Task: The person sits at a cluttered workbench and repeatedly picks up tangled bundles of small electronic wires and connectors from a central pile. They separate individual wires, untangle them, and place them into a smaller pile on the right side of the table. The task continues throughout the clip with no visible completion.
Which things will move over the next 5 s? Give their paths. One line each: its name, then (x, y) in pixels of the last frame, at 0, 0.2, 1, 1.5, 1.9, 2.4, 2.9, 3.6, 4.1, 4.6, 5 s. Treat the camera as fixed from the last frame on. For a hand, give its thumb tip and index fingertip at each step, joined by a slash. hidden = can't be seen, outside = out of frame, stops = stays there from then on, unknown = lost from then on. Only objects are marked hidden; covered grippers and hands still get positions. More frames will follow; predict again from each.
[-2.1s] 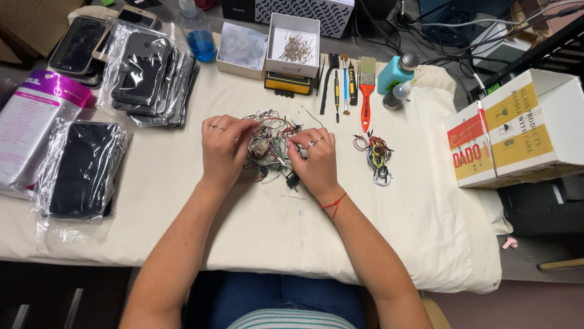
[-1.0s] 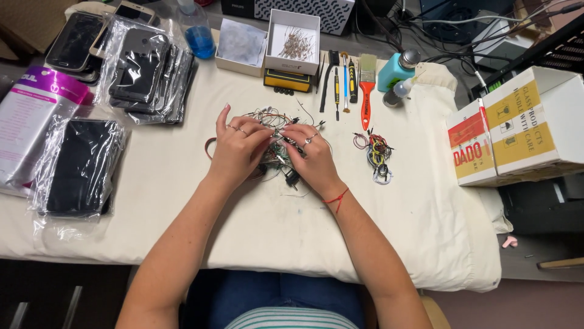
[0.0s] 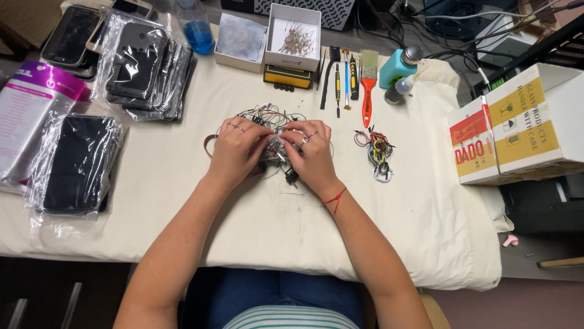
thin white wire: hidden hidden (334, 116) (352, 142) (296, 154) (302, 154) (312, 148) (296, 161) stops
left hand: (268, 135)/(270, 134) (265, 130)/(265, 129) (252, 119)/(252, 119) (290, 151)/(291, 148) (292, 155)/(291, 152) (293, 159)/(297, 150) (291, 164)/(297, 162) (291, 158)/(296, 156) (291, 167)/(301, 161) stops
right hand: (283, 139)/(281, 137) (286, 137)/(286, 136) (364, 123)/(366, 123) (353, 138)/(344, 126) (298, 164)/(296, 149) (309, 154)/(308, 153) (334, 135)/(333, 136) (298, 170)/(294, 169) (302, 162)/(303, 161) stops

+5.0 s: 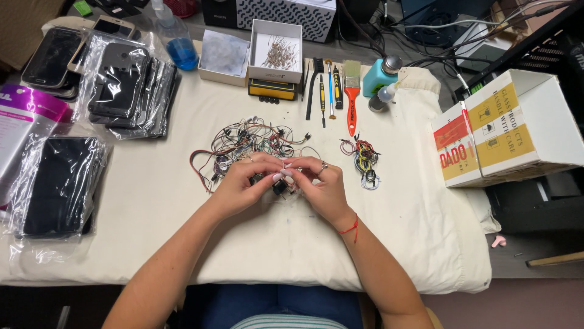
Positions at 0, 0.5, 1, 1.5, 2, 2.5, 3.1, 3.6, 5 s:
thin white wire: (286, 170) (289, 175) (279, 175) (277, 176) (282, 173) (284, 170) (259, 160) (260, 151) (272, 136)
left hand: (279, 176)/(286, 173) (281, 177)/(288, 177) (273, 175)/(280, 171) (273, 171)/(280, 165) (277, 173)/(285, 171) (274, 174)/(280, 179) (232, 144)/(246, 145) (223, 134)/(235, 134) (230, 130)/(239, 133)
right hand: (287, 171)/(288, 169) (290, 167)/(291, 165) (283, 172)/(280, 169) (279, 179)/(275, 176) (288, 171)/(287, 171) (296, 166)/(298, 165) (292, 175)/(287, 167) (296, 166)/(294, 165) (324, 144)/(322, 141)

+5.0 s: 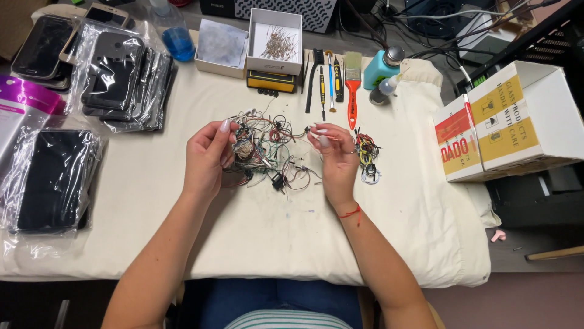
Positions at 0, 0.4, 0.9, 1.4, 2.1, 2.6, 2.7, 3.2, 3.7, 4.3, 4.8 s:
thin white wire: (270, 129) (258, 139) (279, 156) (280, 158) (271, 164) (277, 169) (279, 168) (280, 173) (280, 174) (282, 170) (283, 163)
left hand: (227, 123)/(237, 126) (241, 132)/(248, 132) (266, 155)/(273, 160) (271, 166)/(280, 171) (264, 161)/(271, 165) (270, 166)/(277, 164) (273, 165)/(281, 165) (275, 175)/(281, 185) (277, 182)/(285, 186) (281, 177)/(286, 168) (274, 168)/(279, 159)
right hand: (323, 137)/(321, 134) (276, 175)/(283, 139) (294, 158)/(292, 153) (293, 158)/(289, 152) (283, 167)/(277, 164) (281, 171)/(280, 171) (284, 167)/(284, 167) (283, 172)/(286, 167) (284, 172)/(288, 168) (287, 165)/(291, 162) (291, 156)/(290, 150)

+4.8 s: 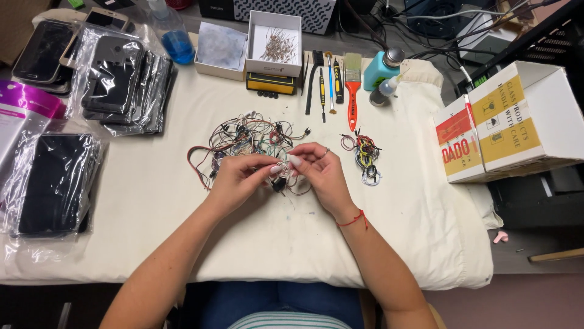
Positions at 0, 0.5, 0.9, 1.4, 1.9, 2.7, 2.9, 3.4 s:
right hand: (291, 158)/(290, 152) (285, 164)/(284, 152) (285, 170)/(286, 162) (287, 171)/(288, 165) (289, 178)/(285, 175) (286, 163)/(286, 161) (290, 159)/(286, 165) (290, 165)/(284, 165)

